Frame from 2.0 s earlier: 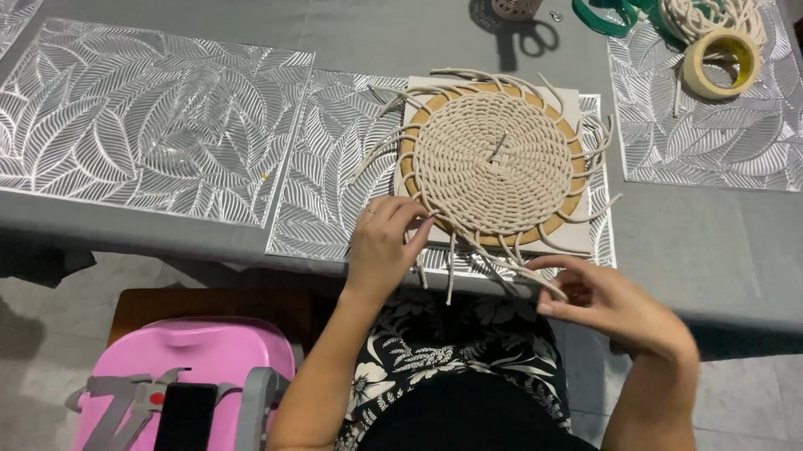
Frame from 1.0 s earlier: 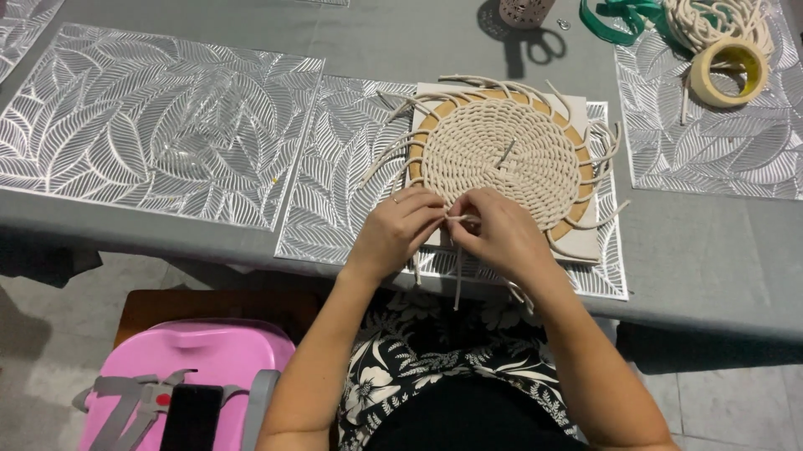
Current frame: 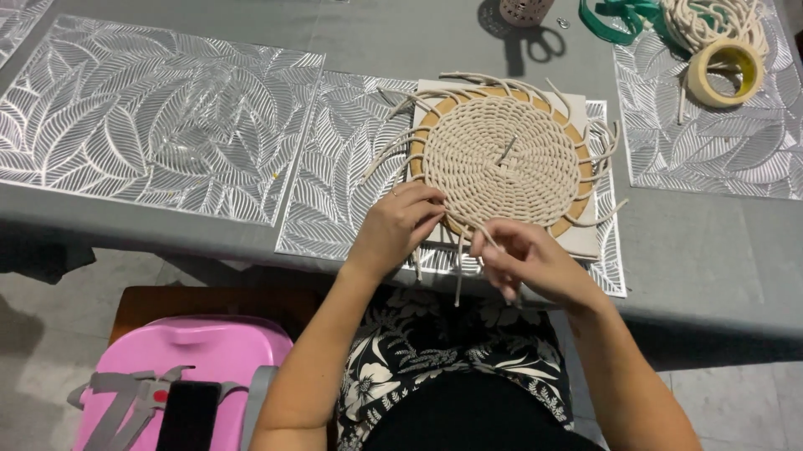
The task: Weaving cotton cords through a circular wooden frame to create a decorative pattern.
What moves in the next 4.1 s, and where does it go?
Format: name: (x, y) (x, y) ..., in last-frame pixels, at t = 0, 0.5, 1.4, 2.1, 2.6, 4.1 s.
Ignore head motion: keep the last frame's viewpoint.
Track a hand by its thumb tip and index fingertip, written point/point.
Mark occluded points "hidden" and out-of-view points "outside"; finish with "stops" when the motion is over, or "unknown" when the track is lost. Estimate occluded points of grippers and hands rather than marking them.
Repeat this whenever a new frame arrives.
long cream cotton weaving cords: (496, 251) (559, 339) (467, 257) (507, 314) (516, 316) (517, 254)
left hand: (443, 217)/(442, 214) (442, 215)/(441, 214) (444, 215)/(442, 212) (466, 225)/(458, 219) (466, 237)/(456, 231) (444, 236)/(437, 231)
right hand: (483, 255)/(474, 255) (728, 364)/(738, 385) (457, 226)/(453, 226) (498, 259)/(481, 249) (495, 260)/(484, 254) (504, 252)/(503, 242)

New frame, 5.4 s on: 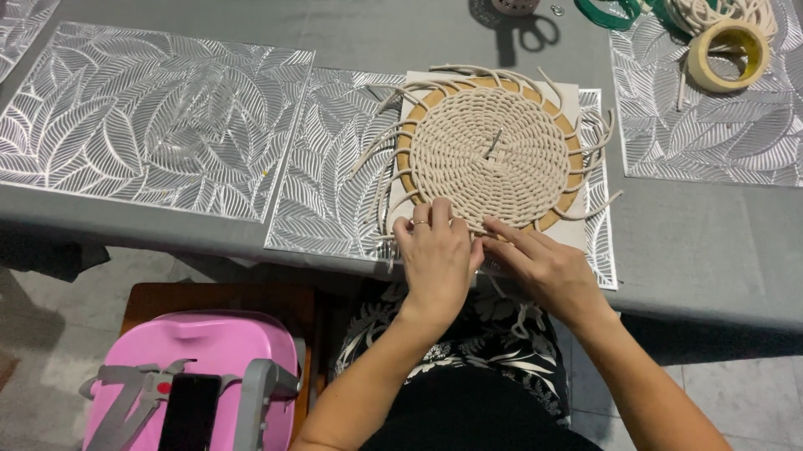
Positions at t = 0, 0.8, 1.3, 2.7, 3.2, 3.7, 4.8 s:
long cream cotton weaving cords: (508, 294) (524, 315) (521, 317) (510, 273) (564, 311) (574, 324) (507, 271)
left hand: (475, 245)/(456, 237) (467, 247)/(472, 229) (465, 254)/(449, 242) (471, 239)/(474, 227) stops
right hand: (494, 248)/(486, 243) (496, 247)/(490, 243) (501, 250)/(492, 239) (495, 265)/(501, 267) (658, 422)/(639, 413) (714, 352)/(706, 326) (489, 236)/(493, 227)

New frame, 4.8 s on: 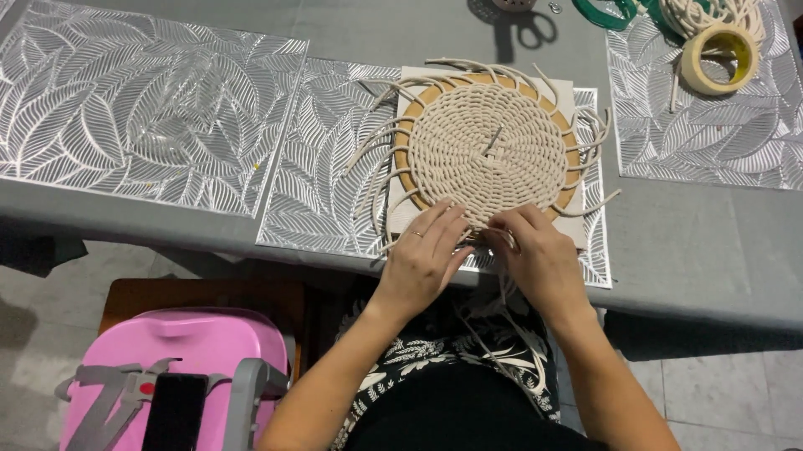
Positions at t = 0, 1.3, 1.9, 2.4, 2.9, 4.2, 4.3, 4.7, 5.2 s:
long cream cotton weaving cords: (506, 269) (529, 312) (541, 301) (542, 298) stops
left hand: (472, 241)/(469, 224) (519, 234)/(514, 227) (486, 288)/(480, 283) (476, 237)/(475, 242) (497, 237)/(492, 236) (518, 238)/(521, 236) (513, 250)/(515, 250) (523, 292)/(514, 264) (526, 241)/(522, 224)
right hand: (488, 234)/(492, 225) (533, 250)/(526, 245) (522, 237)/(516, 231) (532, 226)/(530, 213) (548, 237)/(533, 231) (541, 243)/(533, 230) (534, 241)/(532, 230) (531, 236)/(532, 225) (533, 247)/(535, 230)

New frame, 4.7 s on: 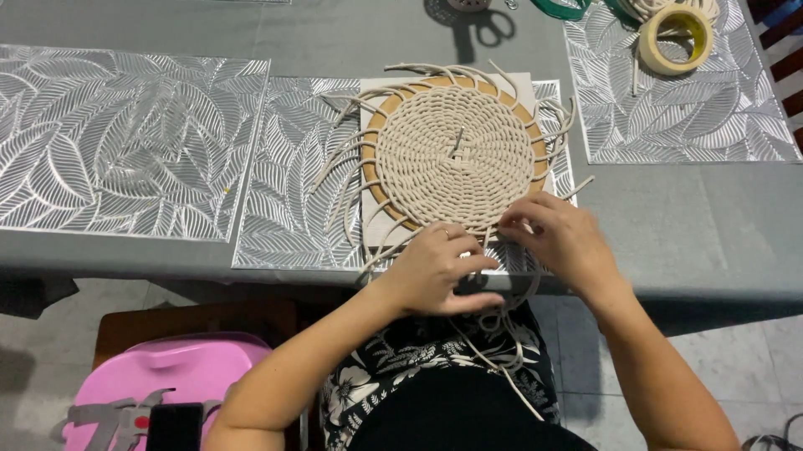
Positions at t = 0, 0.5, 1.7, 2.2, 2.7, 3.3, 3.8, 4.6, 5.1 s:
long cream cotton weaving cords: (527, 291) (524, 293) (622, 297) (502, 271) (535, 248) (537, 246) (588, 170) (539, 146) (510, 220)
left hand: (500, 290)/(489, 262) (499, 239)/(494, 222) (489, 236)/(492, 229) (490, 235)/(489, 226) (475, 243)/(468, 237) (496, 251)/(490, 214) (503, 283)/(483, 213) (407, 279)/(406, 243) (403, 273)/(401, 249)

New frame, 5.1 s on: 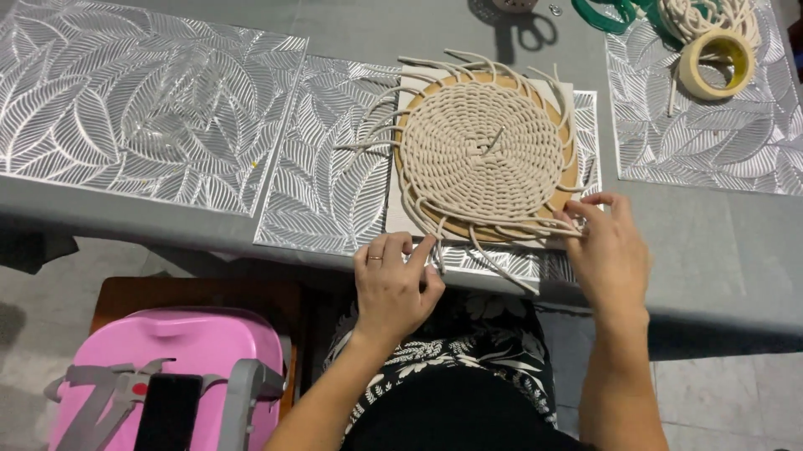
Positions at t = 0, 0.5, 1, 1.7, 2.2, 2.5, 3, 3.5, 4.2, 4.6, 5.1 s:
long cream cotton weaving cords: (540, 225) (503, 225) (494, 247) (461, 224) (466, 223) (464, 223) (466, 220) (472, 219) (493, 240) (492, 230) (496, 229)
left hand: (430, 266)/(430, 242) (415, 212)/(402, 204) (424, 208)/(422, 204) (448, 222)/(436, 215) (449, 215)/(433, 213) (449, 229)/(437, 223) (448, 199)/(429, 220) (430, 223)/(411, 230) (428, 223)/(410, 232) (478, 237)/(463, 231) (477, 236)/(463, 226)
right hand: (559, 218)/(570, 208) (487, 236)/(493, 217) (451, 228)/(454, 219) (489, 243)/(463, 229) (485, 238)/(466, 232) (480, 241)/(465, 233) (478, 239)/(467, 232) (471, 221)/(474, 210) (510, 244)/(491, 234) (516, 249)/(495, 236) (527, 246)/(503, 241)

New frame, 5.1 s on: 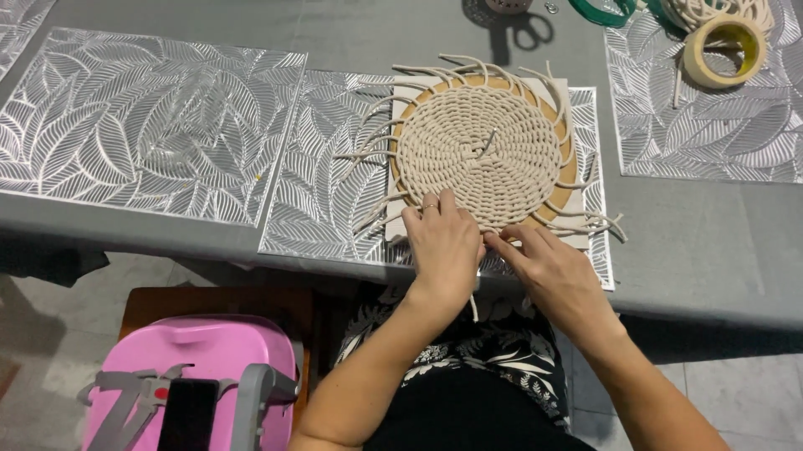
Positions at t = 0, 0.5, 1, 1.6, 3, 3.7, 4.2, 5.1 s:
long cream cotton weaving cords: (489, 232) (490, 231) (489, 229) (492, 242) (619, 302) (492, 255) (506, 238) (528, 255)
left hand: (473, 239)/(458, 230) (470, 241)/(458, 237) (469, 224)/(454, 239) (468, 236)/(456, 230) (458, 235)/(450, 235) (460, 237)/(450, 236) (460, 237)/(448, 236) (508, 236)/(506, 223)
right hand: (521, 248)/(497, 243) (522, 250)/(497, 242) (517, 251)/(497, 242) (479, 248)/(481, 231) unknown

